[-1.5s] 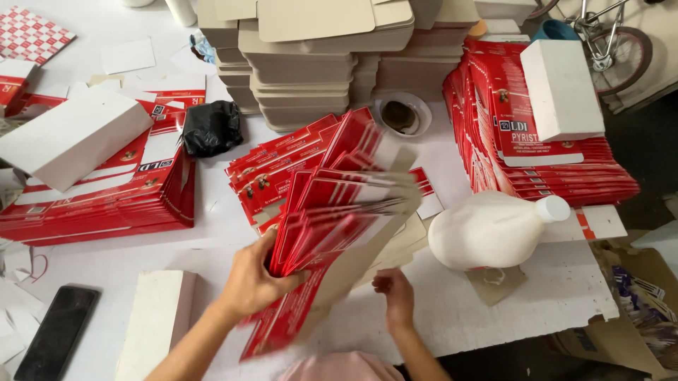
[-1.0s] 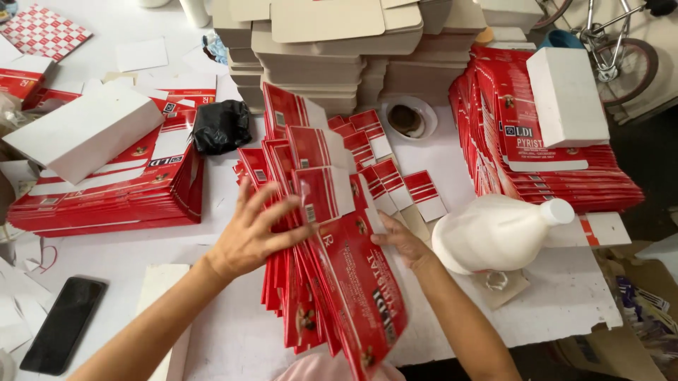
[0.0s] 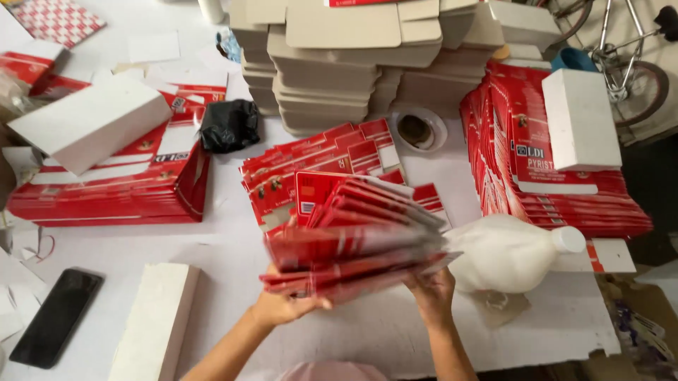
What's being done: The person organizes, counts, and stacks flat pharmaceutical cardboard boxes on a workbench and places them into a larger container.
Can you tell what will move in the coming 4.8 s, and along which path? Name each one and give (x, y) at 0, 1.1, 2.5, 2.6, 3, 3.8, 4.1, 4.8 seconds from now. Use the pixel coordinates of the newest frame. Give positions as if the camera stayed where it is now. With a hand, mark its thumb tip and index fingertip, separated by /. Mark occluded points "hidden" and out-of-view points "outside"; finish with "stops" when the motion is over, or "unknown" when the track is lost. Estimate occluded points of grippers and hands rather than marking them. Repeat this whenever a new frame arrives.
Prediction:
bundle of flat red cartons: (355, 241) (315, 343) (338, 343) (344, 338) (344, 351) (347, 348) (342, 341) (345, 336)
left hand: (327, 307)/(300, 234) (355, 364)/(337, 292) (236, 357)/(236, 315) (240, 350)/(239, 310) (268, 337)/(266, 306) (285, 359)/(292, 326) (294, 348)/(291, 312) (290, 350)/(300, 284)
right hand: (405, 277)/(411, 269) (365, 345)/(369, 293) unknown

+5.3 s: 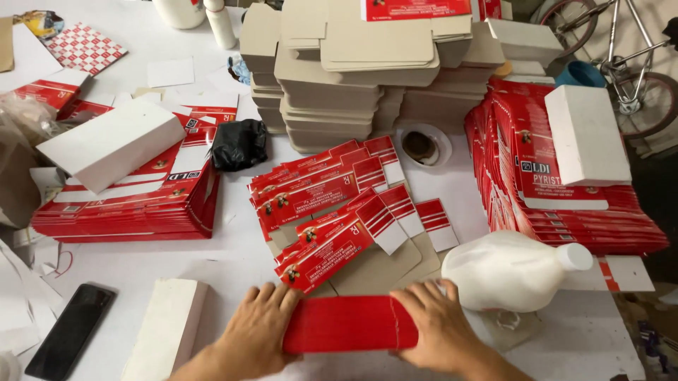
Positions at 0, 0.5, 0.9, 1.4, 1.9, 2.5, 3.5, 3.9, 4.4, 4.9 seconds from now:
bundle of flat red cartons: (347, 324) (328, 291) (329, 290) (330, 297) (333, 310) (334, 322) (318, 303) (376, 290) (443, 349) (446, 329)
left hand: (298, 359)/(300, 289) (301, 290)/(305, 248) (305, 256)/(301, 247) (307, 285)/(303, 257) (285, 295)/(277, 285) (299, 310)/(282, 291) (258, 335)/(243, 308) (355, 342)/(349, 318) outside/(481, 324) (446, 356)/(460, 289)
right hand: (390, 354)/(392, 289) (364, 276)/(366, 242) (365, 273)/(371, 236) (365, 288)/(376, 256) (369, 294)/(373, 262) (389, 297)/(400, 260) (392, 333)/(397, 275) (452, 352)/(427, 264) (423, 364)/(410, 342) (470, 373)/(456, 314)

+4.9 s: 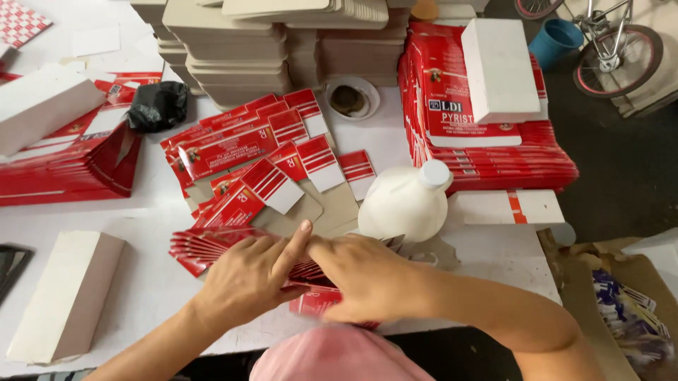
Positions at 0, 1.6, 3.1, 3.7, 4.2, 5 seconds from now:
bundle of flat red cartons: (297, 265) (259, 113) (461, 85) (462, 96) (464, 88) (464, 88)
white rectangular block: (500, 70) (494, 67) (502, 76) (491, 81) stops
left hand: (306, 294)/(303, 224) (177, 260)/(189, 238) (426, 88)/(403, 95) (427, 88)/(389, 79) (299, 168)/(286, 146) (257, 219)/(235, 189)
right hand: (316, 305)/(312, 252) (491, 93)/(527, 64) (480, 122)/(504, 83) (472, 121)/(496, 88) (574, 158)/(592, 141) (344, 156)/(356, 146)

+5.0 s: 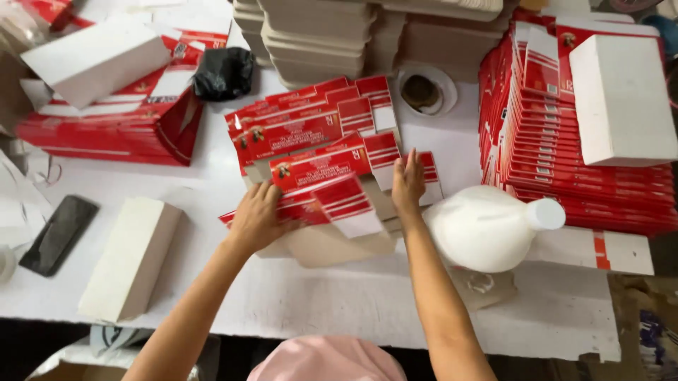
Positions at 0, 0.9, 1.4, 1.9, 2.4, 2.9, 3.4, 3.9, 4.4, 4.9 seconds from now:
bundle of flat red cartons: (323, 175) (317, 195) (312, 136) (304, 137) (304, 184) (299, 221) (344, 192) (304, 204) (300, 213) (288, 187)
left hand: (300, 223)/(280, 187) (299, 260)/(286, 222) (145, 240)/(140, 222) (283, 138)/(277, 82) (300, 165)/(282, 149) (290, 214)/(270, 191) (261, 206)/(259, 157) (256, 204)/(277, 181) (277, 199)/(241, 188) (283, 250)/(258, 195)
right hand: (399, 159)/(415, 148) (368, 179)/(368, 180) (444, 138)/(445, 139) (403, 133)/(408, 128) (367, 195)/(387, 182) (364, 197)/(378, 180) (388, 186)/(365, 196) (364, 183)/(348, 189) (340, 221)/(339, 210) (360, 208)/(365, 186)

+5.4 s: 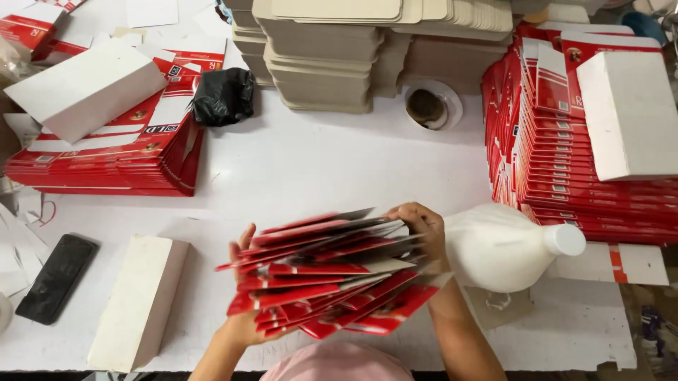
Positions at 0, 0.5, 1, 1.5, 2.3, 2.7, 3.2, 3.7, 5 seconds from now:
bundle of flat red cartons: (334, 273) (321, 250) (326, 312) (319, 322) (330, 302) (327, 299) (329, 298) (341, 298) (345, 301)
left hand: (315, 325)/(270, 264) (303, 282)/(268, 238) (316, 336)/(334, 267) (238, 243)/(230, 219) (190, 293)/(229, 254) (180, 310)/(223, 257) (259, 318)/(233, 261) (198, 274)/(243, 245) (253, 301)/(255, 259)
right hand: (386, 235)/(385, 219) (406, 200)/(384, 206) (458, 205)/(418, 197) (388, 283)/(359, 294) (461, 283)/(423, 267) (471, 287)/(429, 259) (422, 307)/(423, 241) (433, 276)/(424, 253) (488, 277)/(445, 259)

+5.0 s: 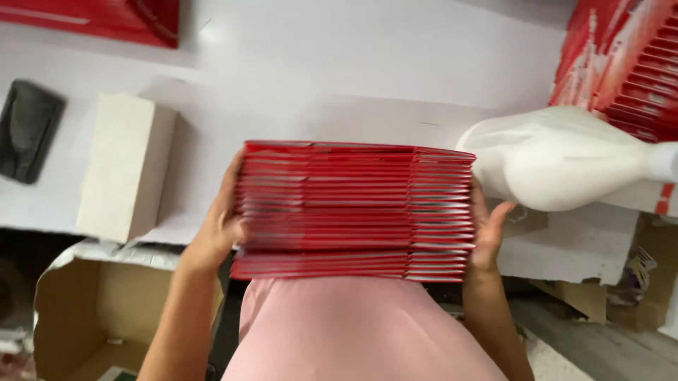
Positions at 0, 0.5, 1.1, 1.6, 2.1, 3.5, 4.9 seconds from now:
bundle of flat red cartons: (355, 212) (349, 214) (345, 231) (343, 228) (349, 214) (359, 176) (336, 183)
left hand: (248, 208)/(245, 150) (262, 267)/(239, 145) (213, 178)/(239, 168) (193, 195)/(231, 159) (220, 202)/(235, 152) (305, 194)/(310, 112) (339, 212)/(340, 111)
right hand: (521, 202)/(472, 175) (432, 260)/(463, 166) (507, 200)/(457, 186) (484, 216)/(457, 175) (525, 231)/(476, 177) (477, 154)/(454, 135) (423, 159)/(424, 146)

